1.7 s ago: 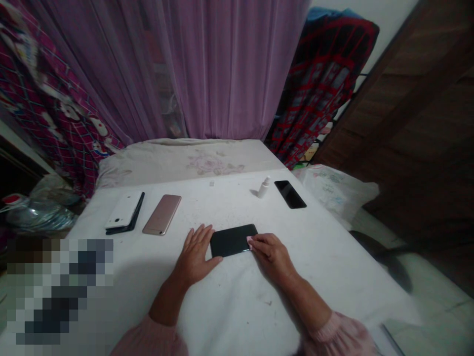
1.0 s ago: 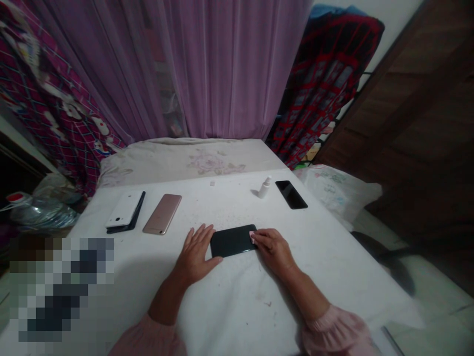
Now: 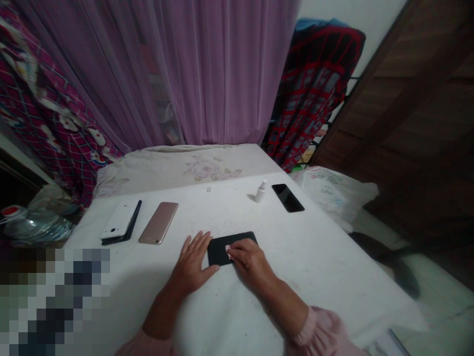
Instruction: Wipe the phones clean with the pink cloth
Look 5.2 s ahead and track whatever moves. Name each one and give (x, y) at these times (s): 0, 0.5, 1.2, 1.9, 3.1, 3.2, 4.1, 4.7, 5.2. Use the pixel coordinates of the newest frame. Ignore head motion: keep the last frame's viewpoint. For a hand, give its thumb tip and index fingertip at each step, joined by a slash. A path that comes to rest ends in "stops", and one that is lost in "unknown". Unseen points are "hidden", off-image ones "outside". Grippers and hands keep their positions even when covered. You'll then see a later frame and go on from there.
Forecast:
black smartphone: (232, 247) (233, 248) (227, 249) (227, 248) (223, 252) (224, 251) stops
small pink cloth: (228, 251) (248, 239) (232, 250) (243, 236) (220, 237) (224, 235) (234, 233) (232, 245) (246, 244)
right hand: (230, 253)/(223, 252) (249, 240)/(243, 239) (235, 252)/(228, 251) (243, 236)/(237, 235) (223, 237)/(218, 238) (226, 236)/(220, 236) (235, 234)/(230, 234) (234, 248)/(227, 249) (247, 247)/(240, 247)

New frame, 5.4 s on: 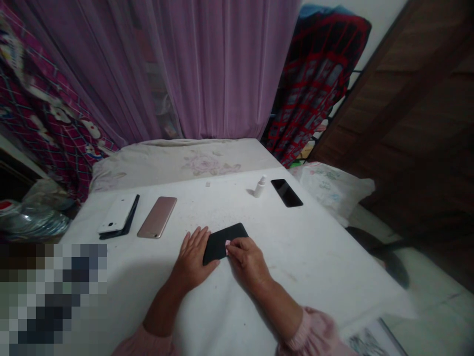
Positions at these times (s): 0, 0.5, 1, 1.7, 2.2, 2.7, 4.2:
small pink cloth: (227, 245) (238, 224) (245, 236) (241, 227) (249, 241) (222, 236) (217, 234)
right hand: (229, 248)/(223, 251) (239, 225)/(234, 226) (247, 238)/(240, 236) (243, 229)/(237, 227) (251, 243)/(246, 241) (225, 237)/(219, 235) (218, 235)/(213, 235)

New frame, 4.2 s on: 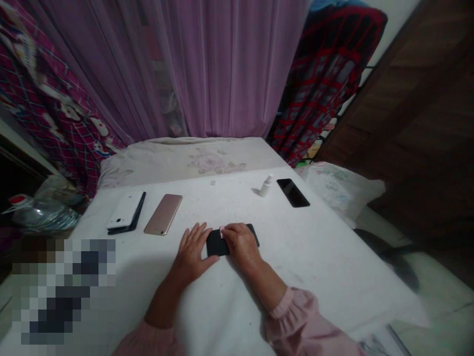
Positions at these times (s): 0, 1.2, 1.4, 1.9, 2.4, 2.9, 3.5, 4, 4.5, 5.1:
black smartphone: (232, 239) (227, 217) (228, 215) (229, 218) (229, 221) stops
small pink cloth: (222, 232) (231, 208) (245, 207) (245, 206) (243, 222) (244, 221) (249, 214) (248, 211) (247, 211) (217, 214)
left hand: (214, 254)/(212, 230) (215, 228)/(211, 208) (215, 228)/(212, 208) (215, 231)/(213, 210) (218, 232)/(214, 212) stops
right hand: (224, 234)/(218, 233) (233, 210)/(228, 208) (246, 208)/(242, 207) (246, 208)/(241, 206) (246, 225)/(239, 222) (247, 225)/(240, 222) (251, 218)/(246, 215) (249, 212)/(245, 212) (250, 213)/(246, 212) (219, 214)/(214, 214)

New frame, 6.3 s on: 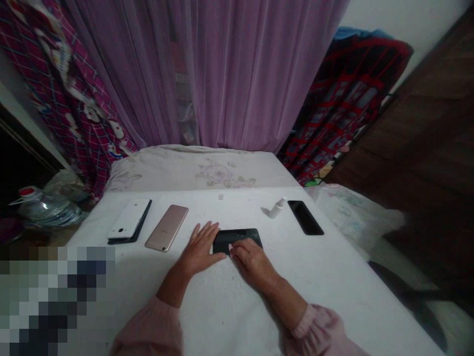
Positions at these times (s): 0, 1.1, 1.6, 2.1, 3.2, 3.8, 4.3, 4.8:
small pink cloth: (230, 248) (262, 234) (229, 237) (235, 233) (253, 229) (254, 230) (258, 245) (255, 234)
right hand: (233, 252)/(228, 254) (263, 234)/(260, 232) (232, 240)/(226, 238) (236, 239)/(233, 232) (255, 229)/(252, 229) (256, 231)/(253, 230) (261, 247)/(257, 245) (257, 234)/(253, 233)

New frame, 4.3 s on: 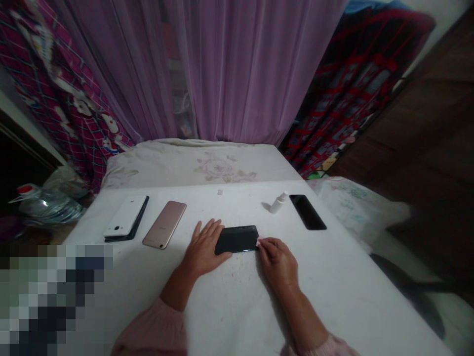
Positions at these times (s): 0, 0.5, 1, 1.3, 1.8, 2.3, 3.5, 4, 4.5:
small pink cloth: (258, 241) (255, 229) (256, 237) (251, 226) (253, 241) (249, 225) (238, 227) (248, 228) (240, 227)
right hand: (261, 243)/(257, 241) (257, 230)/(253, 228) (259, 239)/(254, 236) (253, 227)/(249, 226) (257, 245)/(253, 245) (251, 227)/(248, 227) (240, 230)/(235, 226) (251, 230)/(246, 229) (244, 229)/(239, 227)

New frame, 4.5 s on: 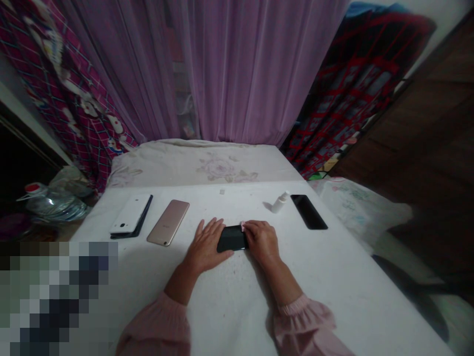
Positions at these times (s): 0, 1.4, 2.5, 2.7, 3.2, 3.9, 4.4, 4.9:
small pink cloth: (242, 225) (239, 226) (256, 239) (242, 241) (256, 240) (254, 241) (251, 223) (254, 229)
right hand: (246, 228)/(241, 226) (242, 228)/(236, 225) (259, 243)/(254, 241) (245, 244)/(240, 243) (259, 243)/(252, 241) (258, 244)/(251, 242) (253, 225)/(249, 224) (255, 230)/(250, 230)

